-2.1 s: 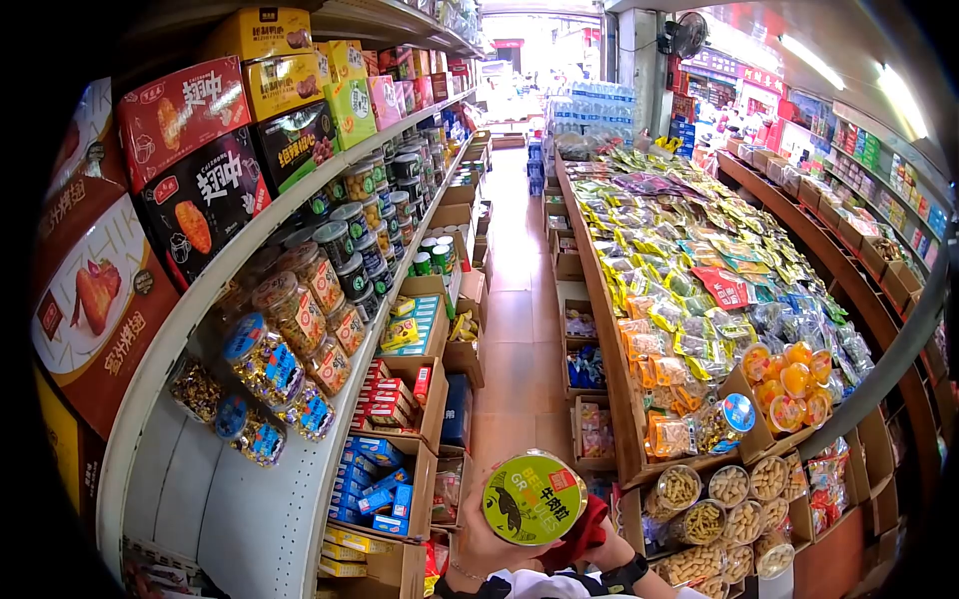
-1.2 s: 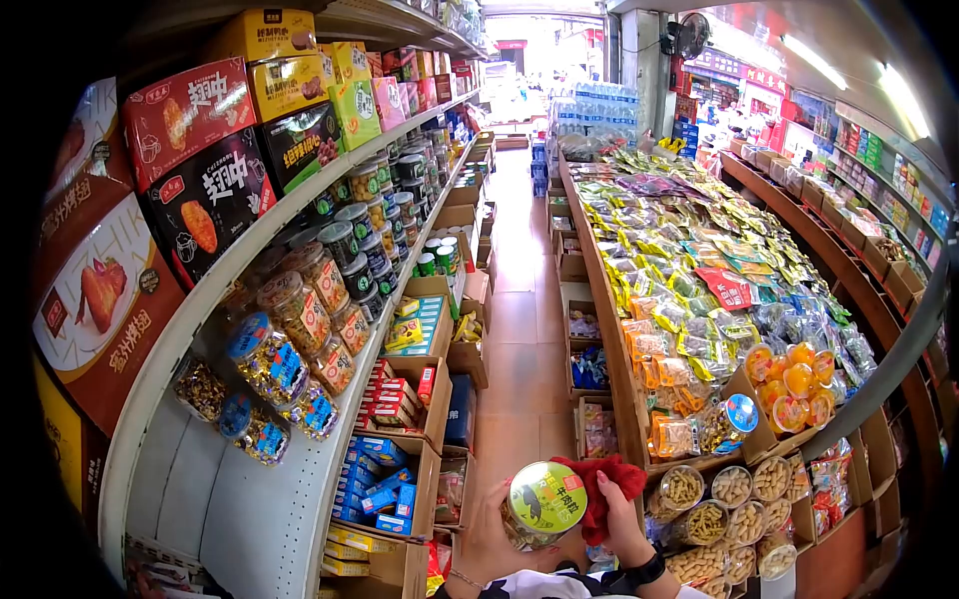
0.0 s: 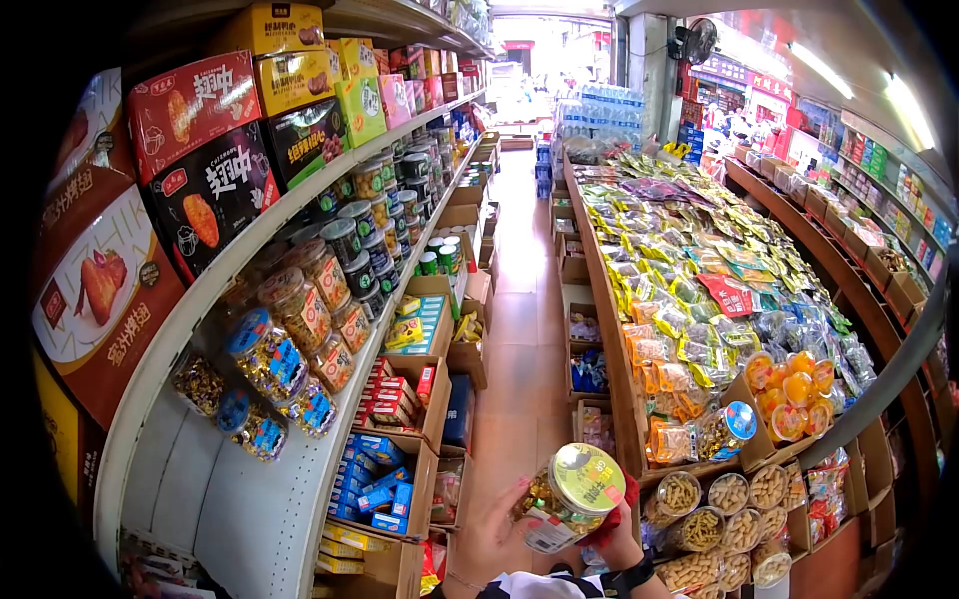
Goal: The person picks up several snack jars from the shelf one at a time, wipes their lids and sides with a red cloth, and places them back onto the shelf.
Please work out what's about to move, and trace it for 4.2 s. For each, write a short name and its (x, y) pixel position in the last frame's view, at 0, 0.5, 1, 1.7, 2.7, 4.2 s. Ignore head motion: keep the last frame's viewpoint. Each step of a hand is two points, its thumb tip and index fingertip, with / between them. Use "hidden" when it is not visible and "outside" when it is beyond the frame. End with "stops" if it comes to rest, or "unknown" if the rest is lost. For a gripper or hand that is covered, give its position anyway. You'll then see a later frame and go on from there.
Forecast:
green-lidded snack jar: (569, 497) (545, 494) (560, 516) (565, 523) (552, 504) (565, 496)
red cloth: (617, 506) (609, 501) (613, 482) hidden (617, 495) (614, 515)
left hand: (542, 530)/(521, 482) (570, 542)/(506, 473) (560, 562)/(521, 483) (559, 580)/(526, 479) (560, 544)/(510, 476) (546, 539)/(515, 473)
right hand: (611, 486)/(583, 479) (604, 484)/(587, 476) (599, 492)/(586, 475) (585, 511)/(564, 502) (603, 482)/(593, 474) (603, 493)/(580, 490)

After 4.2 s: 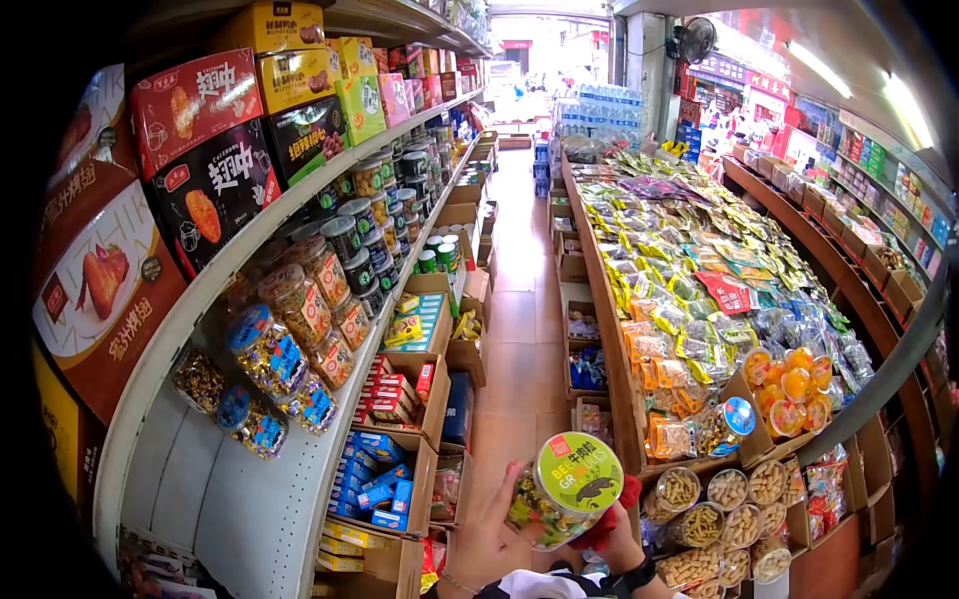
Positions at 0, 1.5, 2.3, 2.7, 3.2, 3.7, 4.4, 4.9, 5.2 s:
green-lidded snack jar: (565, 490) (592, 523) (691, 480) (691, 472) (683, 475) (684, 472) (685, 391) stops
red cloth: (614, 509) (644, 529) (726, 556) (732, 574) (736, 542) (738, 535) (740, 544) (736, 535) (730, 530)
left hand: (547, 532)/(515, 466) (599, 574)/(583, 504) (701, 515)/(697, 473) (693, 498)/(690, 452) (676, 504)/(675, 445) (684, 497)/(682, 444) (687, 415)/(675, 368) (678, 424)/(666, 375) (654, 449)/(649, 412)
right hand: (603, 487)/(580, 484) (600, 566)/(624, 501) (741, 548)/(733, 544) (747, 574)/(742, 566) (748, 544)/(745, 535) (741, 542)/(745, 528) (745, 548)/(749, 538) (740, 537)/(743, 529) (735, 534)/(737, 522)

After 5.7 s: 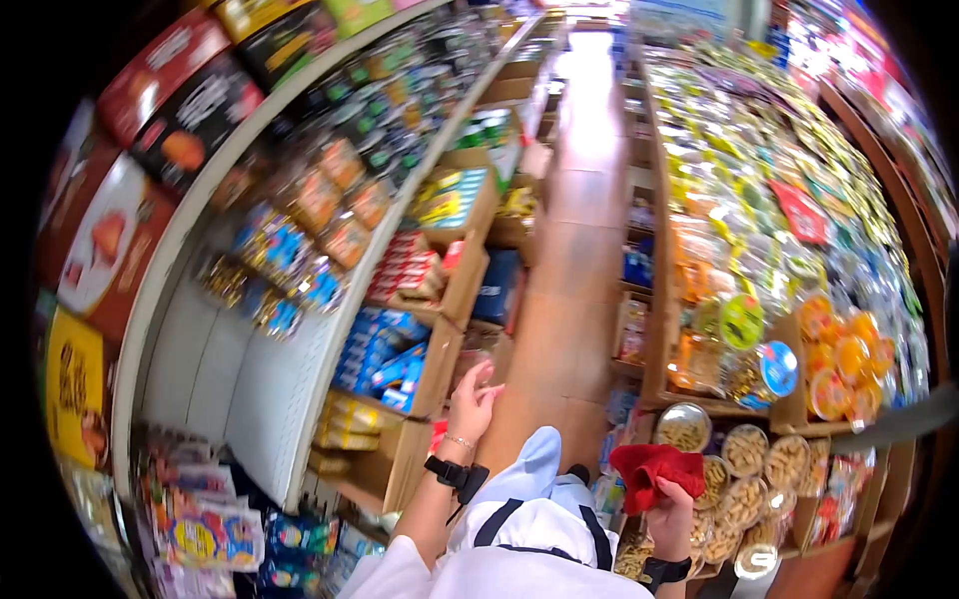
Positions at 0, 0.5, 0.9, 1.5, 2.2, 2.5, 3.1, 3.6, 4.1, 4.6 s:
red cloth: (656, 473) (511, 439) (474, 424) (496, 363) (534, 380) (544, 396) (543, 397) (522, 404) (542, 402) (520, 405)
blue-lidded snack jar: (273, 244) (273, 244) (274, 244) (349, 304) (471, 391) (481, 399) (464, 393) (467, 399) (462, 406) (469, 412)
left hand: (490, 394)/(486, 362) (302, 334)/(269, 318) (289, 269)/(248, 263) (360, 345)/(300, 301) (466, 432)/(442, 359) (474, 434)/(462, 369) (458, 436)/(437, 360) (463, 437)/(441, 367) (453, 445)/(434, 372) (467, 447)/(449, 379)
right hand: (663, 483)/(665, 467) (524, 440)/(520, 425) (489, 411)/(480, 400) (502, 370)/(508, 344) (515, 381)/(523, 369) (523, 393)/(533, 384) (527, 396)/(534, 389) (502, 412)/(506, 405) (528, 400)/(536, 395) (498, 417)/(504, 404)

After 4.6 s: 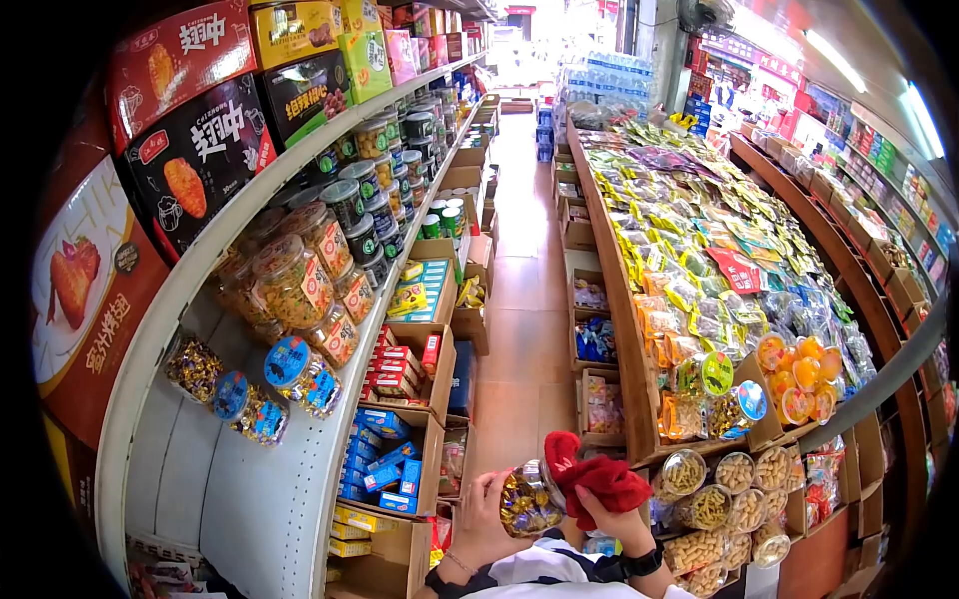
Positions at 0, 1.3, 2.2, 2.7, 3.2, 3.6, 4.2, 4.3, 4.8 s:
red cloth: (593, 478) (611, 463) (623, 460) (611, 465) (604, 476) (599, 483) (604, 466) (602, 469) (610, 470)
blue-lidded snack jar: (533, 499) (547, 491) (557, 495) (553, 501) (568, 502) (540, 474) (528, 476) (527, 473) (550, 485)
left hand: (536, 531)/(509, 473) (539, 539)/(508, 462) (545, 549)/(518, 466) (538, 554)/(521, 475) (549, 544)/(530, 464) (553, 519)/(495, 447) (548, 522)/(487, 451) (546, 523)/(483, 450) (549, 544)/(506, 448)
right hand: (576, 493)/(576, 482) (593, 469)/(572, 463) (601, 469)/(589, 463) (575, 498)/(577, 471) (563, 522)/(567, 487) (580, 478)/(566, 471) (580, 479)/(577, 456) (576, 484)/(572, 459) (551, 518)/(559, 485)

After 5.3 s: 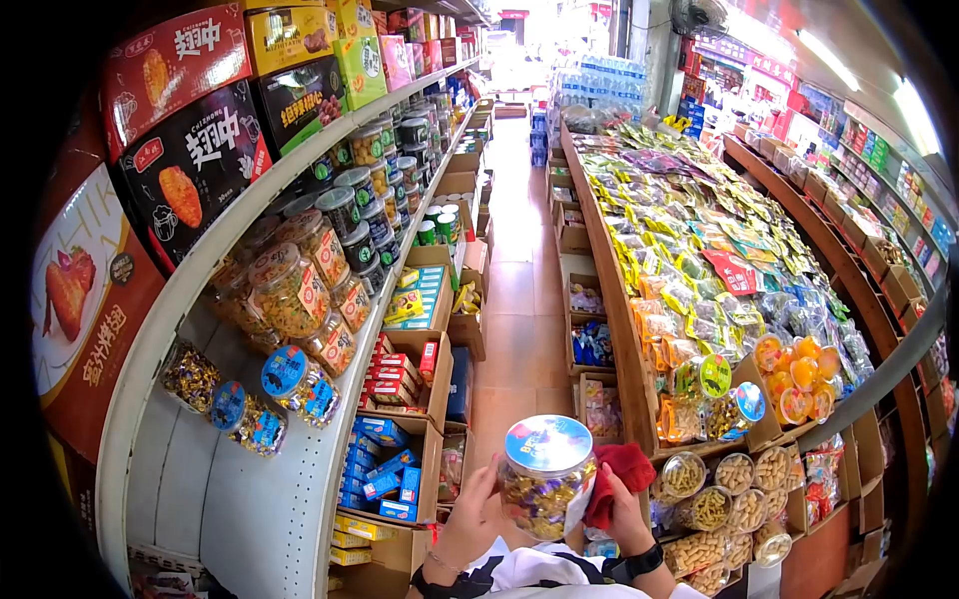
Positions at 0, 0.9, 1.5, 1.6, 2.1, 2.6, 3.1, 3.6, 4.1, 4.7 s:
blue-lidded snack jar: (545, 476) (541, 496) (550, 505) (552, 505) (534, 476) (538, 477) (557, 498) (557, 506) (565, 506) (552, 479)
left hand: (526, 515)/(497, 459) (550, 538)/(506, 469) (544, 555)/(518, 467) (545, 554)/(522, 466) (507, 486)/(489, 454) (561, 524)/(494, 456) (568, 546)/(519, 471) (561, 564)/(519, 467) (551, 551)/(513, 457) (571, 535)/(501, 453)
right hand: (599, 477)/(596, 463) (585, 472)/(581, 462) (575, 486)/(564, 480) (580, 484)/(569, 479) (586, 477)/(583, 469) (589, 475)/(583, 469) (603, 469)/(597, 459) (582, 495)/(572, 485) (595, 489)/(578, 484) (588, 487)/(578, 477)

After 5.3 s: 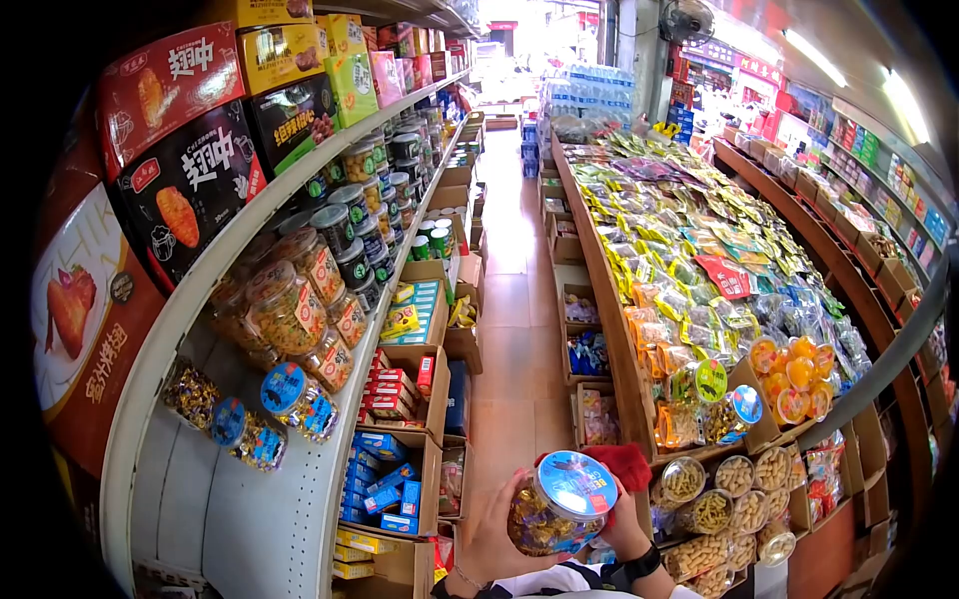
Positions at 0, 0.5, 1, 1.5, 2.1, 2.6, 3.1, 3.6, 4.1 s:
red cloth: (620, 467) (613, 489) (605, 493) (625, 470) (612, 487) (628, 482) stops
blue-lidded snack jar: (560, 503) (553, 495) (543, 474) (556, 494) (551, 505) (555, 513) (539, 483) (561, 483) (562, 510)
left hand: (566, 556)/(519, 472) (552, 543)/(518, 457) (562, 527)/(498, 453) (565, 544)/(521, 467) (553, 562)/(528, 472) (554, 563)/(531, 490) (559, 529)/(505, 466) (561, 539)/(519, 465) (555, 570)/(540, 485)
right hand: (604, 475)/(590, 467) (577, 502)/(566, 488) (587, 487)/(580, 478) (608, 467)/(600, 460) (581, 495)/(571, 490) (605, 483)/(600, 473) (594, 487)/(592, 476) (595, 483)/(581, 477) (594, 488)/(584, 483)

